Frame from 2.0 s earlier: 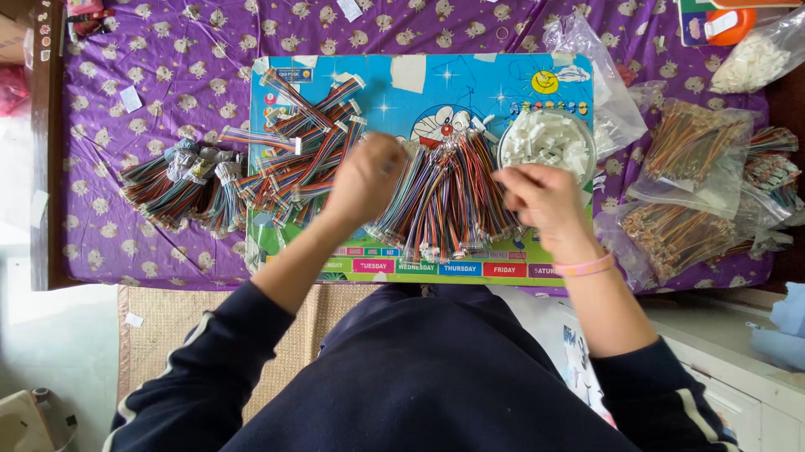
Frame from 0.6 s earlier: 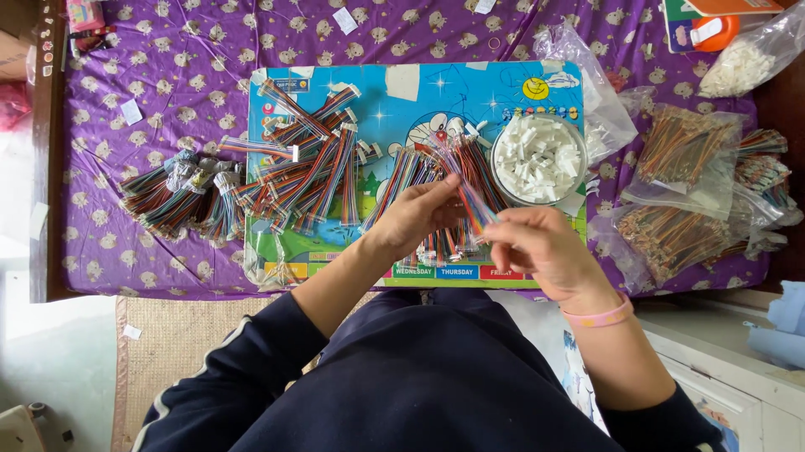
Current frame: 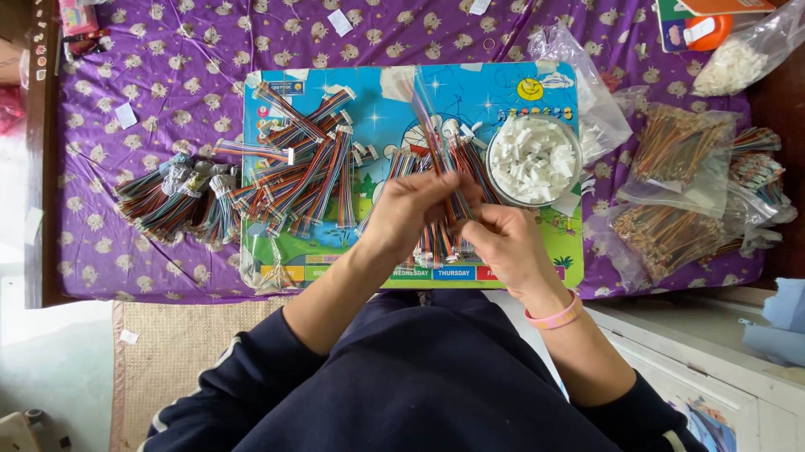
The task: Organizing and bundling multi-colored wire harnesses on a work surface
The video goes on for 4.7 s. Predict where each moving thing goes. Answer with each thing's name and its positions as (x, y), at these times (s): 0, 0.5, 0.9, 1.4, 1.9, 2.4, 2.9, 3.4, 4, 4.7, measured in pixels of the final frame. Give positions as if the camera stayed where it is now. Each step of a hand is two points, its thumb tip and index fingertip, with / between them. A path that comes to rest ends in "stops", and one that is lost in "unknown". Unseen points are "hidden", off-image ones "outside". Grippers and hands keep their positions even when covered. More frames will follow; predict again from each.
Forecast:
multi-colored ribbon wire harness: (440, 157) (421, 183) (427, 243) (420, 252) (418, 248) (406, 235) (408, 255) (402, 244) (394, 242) (389, 236)
left hand: (459, 175)/(471, 190) (394, 110)/(410, 111) (471, 202)/(470, 213) (462, 208)/(460, 216) (465, 205)/(466, 214) (452, 198)/(454, 205) (456, 230)/(457, 236) (448, 219)/(449, 227) (453, 228)/(456, 238) (444, 232)/(445, 236)
right hand: (463, 224)/(461, 231) (449, 250)/(450, 261) (465, 169)/(462, 191) (462, 176)/(449, 181) (465, 174)/(457, 179) (472, 204)/(462, 177) (456, 198)/(449, 191) (469, 204)/(463, 203) (449, 225)/(435, 207) (466, 220)/(453, 206)

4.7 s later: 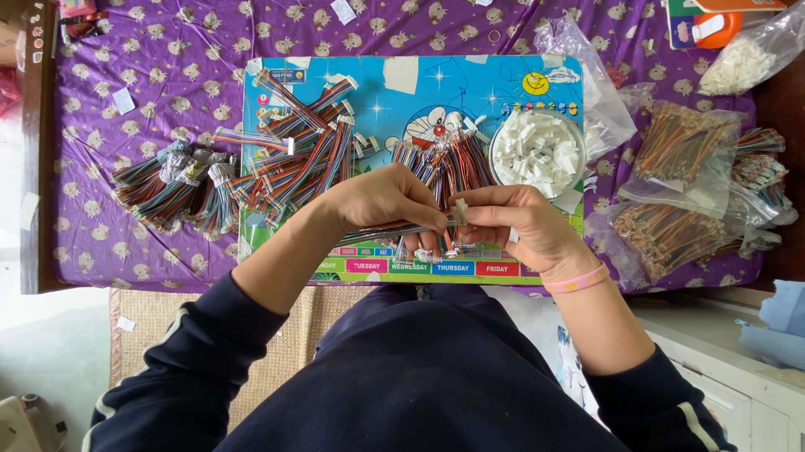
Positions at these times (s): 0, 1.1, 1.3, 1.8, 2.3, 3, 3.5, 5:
multi-colored ribbon wire harness: (390, 230) (392, 229) (392, 230) (394, 227) (391, 226) (390, 232) (392, 223) (376, 200)
left hand: (446, 227)/(447, 231) (447, 228)/(445, 232) (447, 226)/(446, 230) (448, 224)/(447, 228) (448, 223)/(447, 229) (446, 229)/(445, 234) (444, 220)/(440, 234) (437, 203)/(422, 216)
right hand: (468, 215)/(456, 200) (471, 220)/(460, 202) (471, 218)/(459, 202) (472, 215)/(459, 198) (468, 215)/(459, 201) (462, 219)/(456, 213) (448, 218)/(444, 210) (450, 204)/(448, 196)

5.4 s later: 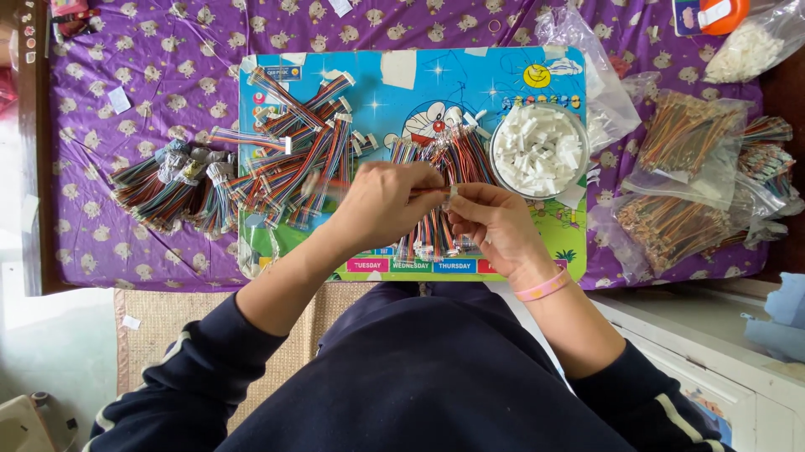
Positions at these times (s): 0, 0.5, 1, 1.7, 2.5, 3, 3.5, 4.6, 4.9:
multi-colored ribbon wire harness: (377, 192) (375, 187) (376, 183) (346, 191) (318, 162) stops
multi-colored ribbon wire harness: hidden hidden hidden hidden (494, 182) (471, 170) (528, 111) (451, 129) (427, 162)
small white plastic connector: (453, 196) (456, 193) (454, 193) (390, 157) (313, 113) stops
left hand: (441, 194)/(435, 198) (438, 203)/(431, 199) (437, 206)/(426, 203) (412, 187)/(406, 192) (407, 174)/(410, 162) (460, 192)/(466, 198) (406, 206)/(400, 221) (470, 160)/(466, 188) (418, 92)/(433, 96)
right hand: (453, 200)/(450, 193) (461, 200)/(453, 191) (456, 201)/(450, 192) (475, 192)/(469, 192) (521, 206)/(524, 218) (474, 211)/(479, 227) (587, 168)/(571, 176) (458, 209)/(458, 216) (451, 229)/(445, 231)

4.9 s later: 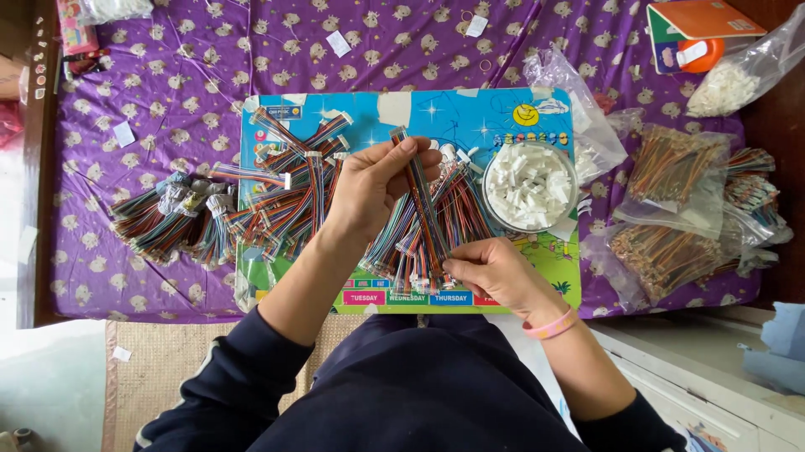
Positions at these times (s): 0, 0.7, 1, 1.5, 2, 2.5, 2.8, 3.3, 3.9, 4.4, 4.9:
multi-colored ribbon wire harness: (421, 203) (423, 258) (422, 259) (414, 256) (402, 256) (402, 270) (396, 261) stops
small white plastic connector: hidden hidden hidden hidden (478, 223) (459, 225) (455, 230) (459, 247) (456, 251) stops
small white plastic connector: hidden hidden hidden hidden (506, 248) (501, 266) (500, 267) (507, 275) stops
left hand: (412, 140)/(427, 143) (468, 217)/(467, 237) (466, 217)/(466, 236) (469, 219)/(469, 230) (445, 222)/(450, 226) (452, 256)/(455, 259) (448, 247)/(454, 257) (443, 264)/(443, 271) (441, 267)/(441, 272) stops
right hand: (446, 267)/(441, 268) (470, 193)/(466, 197) (476, 198)/(468, 200) (471, 193)/(462, 199) (482, 231)/(472, 182) (469, 221)/(452, 214) (464, 236)/(451, 220) (466, 253)/(453, 240) (460, 256)/(451, 243) (466, 259)/(455, 246) (466, 261)/(453, 248)

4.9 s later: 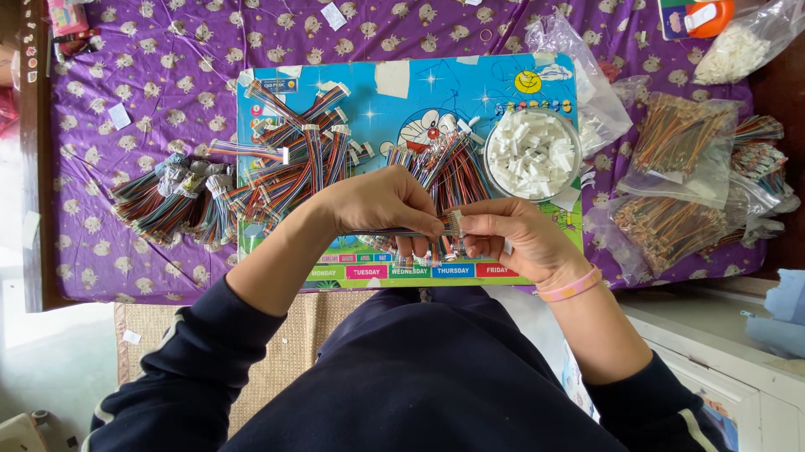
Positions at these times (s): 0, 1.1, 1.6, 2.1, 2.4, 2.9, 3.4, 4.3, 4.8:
multi-colored ribbon wire harness: (394, 231) (389, 230) (389, 228) (389, 225) (390, 221) (395, 215) (379, 201) (379, 194) (379, 194)
small white plastic connector: (455, 221) (453, 221) (449, 221) (450, 216) (448, 210) (448, 206) (453, 199) (453, 195) (453, 192)
left hand: (442, 235)/(442, 240) (443, 234)/(440, 244) (443, 233)/(441, 243) (440, 224)/(439, 241) (440, 208)/(441, 223) (436, 202)/(434, 217) (441, 194)/(430, 210) stops
right hand: (468, 226)/(455, 214) (455, 227)/(451, 218) (447, 226)/(445, 219) (447, 226)/(445, 221) (447, 219)/(444, 214) (449, 216)/(445, 211) (455, 213)/(450, 206) (455, 207)/(450, 202) (454, 205)/(451, 201)

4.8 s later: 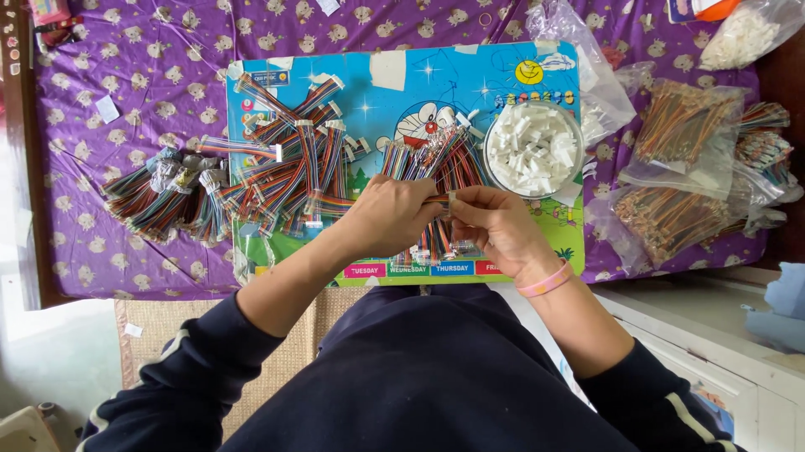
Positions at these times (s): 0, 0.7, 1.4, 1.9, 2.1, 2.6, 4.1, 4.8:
multi-colored ribbon wire harness: (375, 203) (371, 201) (313, 182) (303, 177) stops
multi-colored ribbon wire harness: hidden hidden hidden (443, 178) (432, 189) (432, 139) (415, 148) (416, 241)
small white plastic connector: (452, 198) (451, 198) (340, 134) (331, 135) stops
left hand: (437, 203)/(424, 213) (445, 214)/(436, 213) (347, 163)/(348, 148) (435, 207)/(431, 215) (435, 203)/(453, 213) (461, 213)/(462, 219) (436, 173)/(445, 180) (465, 191)/(463, 199)
right hand: (453, 207)/(450, 202) (452, 206)/(446, 202) (484, 177)/(468, 193) (437, 213)/(438, 235) (436, 227)/(444, 247) (442, 220)/(434, 227) (441, 225)/(441, 233) (459, 174)/(449, 169)

